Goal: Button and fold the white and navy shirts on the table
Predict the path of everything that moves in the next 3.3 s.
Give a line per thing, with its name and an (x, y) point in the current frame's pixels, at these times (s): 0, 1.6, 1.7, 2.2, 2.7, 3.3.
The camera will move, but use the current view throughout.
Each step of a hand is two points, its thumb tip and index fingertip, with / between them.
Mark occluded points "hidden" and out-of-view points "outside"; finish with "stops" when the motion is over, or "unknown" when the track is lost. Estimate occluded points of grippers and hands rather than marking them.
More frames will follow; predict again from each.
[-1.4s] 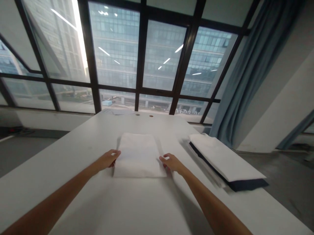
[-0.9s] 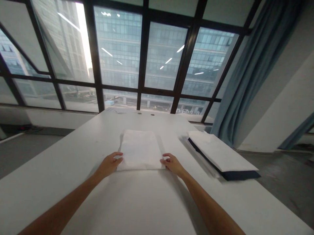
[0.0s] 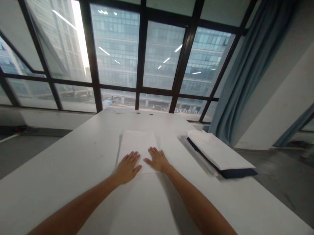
white button-up shirt: (140, 149) (155, 165) (158, 166) (193, 133) (215, 147) (214, 148)
left hand: (141, 168)/(140, 158) (153, 167)/(152, 160) (153, 166)/(154, 161) (148, 165)/(150, 159) (148, 165)/(150, 159) (136, 151)/(135, 145)
right hand: (145, 161)/(148, 151) (166, 156)/(169, 154) (171, 153)/(173, 150) (203, 116)/(202, 114) (202, 135)/(204, 136) (145, 150)/(147, 145)

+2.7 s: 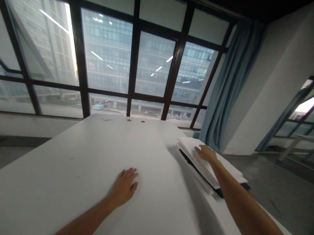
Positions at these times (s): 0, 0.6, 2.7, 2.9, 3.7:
white button-up shirt: (209, 160) (208, 161) (132, 159) (120, 157) (130, 190)
left hand: (136, 183)/(138, 175) (123, 165)/(122, 157) (108, 145)/(107, 142) unknown
right hand: (194, 145)/(197, 146) (133, 164)/(136, 157) (150, 166)/(149, 166) (153, 149)/(149, 150) (161, 181)/(160, 170)

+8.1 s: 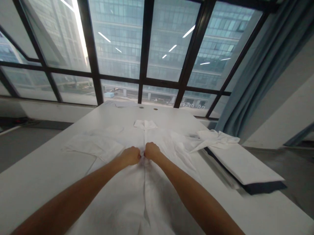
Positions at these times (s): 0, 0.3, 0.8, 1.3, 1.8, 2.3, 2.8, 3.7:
white button-up shirt: (142, 173) (146, 173) (147, 168) (147, 173) (151, 233) outside (147, 218) (113, 144)
left hand: (140, 157)/(139, 158) (148, 150)/(145, 156) (147, 151)/(147, 154) (140, 142)/(141, 143) (148, 184)/(147, 186) (153, 189)/(151, 192) (121, 174)/(121, 172) (105, 142)/(105, 137)

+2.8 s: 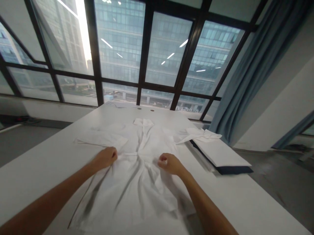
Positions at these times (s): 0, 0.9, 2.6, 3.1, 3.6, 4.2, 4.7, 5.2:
white button-up shirt: (138, 170) (115, 134) (98, 128) stops
white button-up shirt: (221, 152) (221, 152) (146, 139) (150, 161) (153, 166) (157, 167) (153, 160) (151, 155)
left hand: (121, 157)/(120, 157) (107, 135)/(107, 132) unknown
right hand: (159, 164)/(160, 160) (134, 134)/(136, 131) (167, 132)/(162, 134) (157, 153)/(158, 152) (187, 156)/(180, 147) (170, 150)/(174, 154) unknown

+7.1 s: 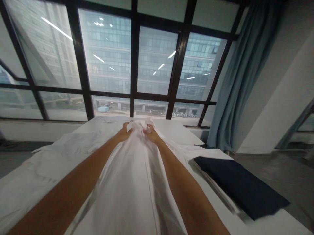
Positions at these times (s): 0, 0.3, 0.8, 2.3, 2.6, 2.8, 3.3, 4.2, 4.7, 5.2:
white button-up shirt: (140, 176) (138, 193) (142, 196) (140, 201) (140, 200) (142, 200) (147, 211) (146, 214) stops
left hand: (132, 130)/(129, 126) (136, 170)/(138, 160) (138, 170)/(138, 173) unknown
right hand: (144, 131)/(146, 128) (140, 163)/(142, 160) (142, 173)/(145, 172) (145, 173)/(146, 173) (144, 173)/(145, 172) (145, 173)/(145, 173) (150, 175)/(150, 176) (149, 185)/(151, 192) (149, 186)/(151, 192) (149, 192)/(151, 196)

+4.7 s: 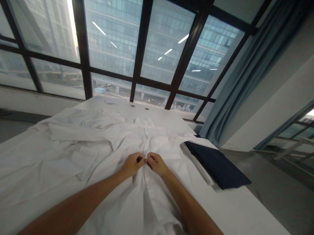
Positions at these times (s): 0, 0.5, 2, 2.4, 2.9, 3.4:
left hand: (144, 160)/(143, 162) (143, 163)/(143, 164) (142, 167)/(143, 168) (145, 166)/(145, 167) (144, 164)/(144, 166) (131, 153)/(132, 155)
right hand: (147, 158)/(149, 163) (147, 162)/(148, 165) (148, 164)/(150, 170) (149, 161)/(150, 169) (149, 161)/(150, 168) (163, 153)/(164, 154)

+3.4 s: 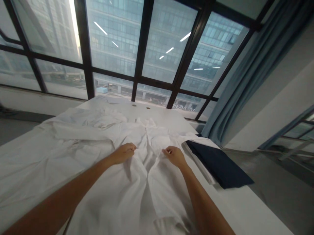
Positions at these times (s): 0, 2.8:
white button-up shirt: (145, 176) (100, 139)
navy shirt: (220, 164) (147, 145)
left hand: (132, 152)/(133, 154) (140, 142)/(141, 142)
right hand: (165, 152)/(165, 153) (145, 174)/(144, 164)

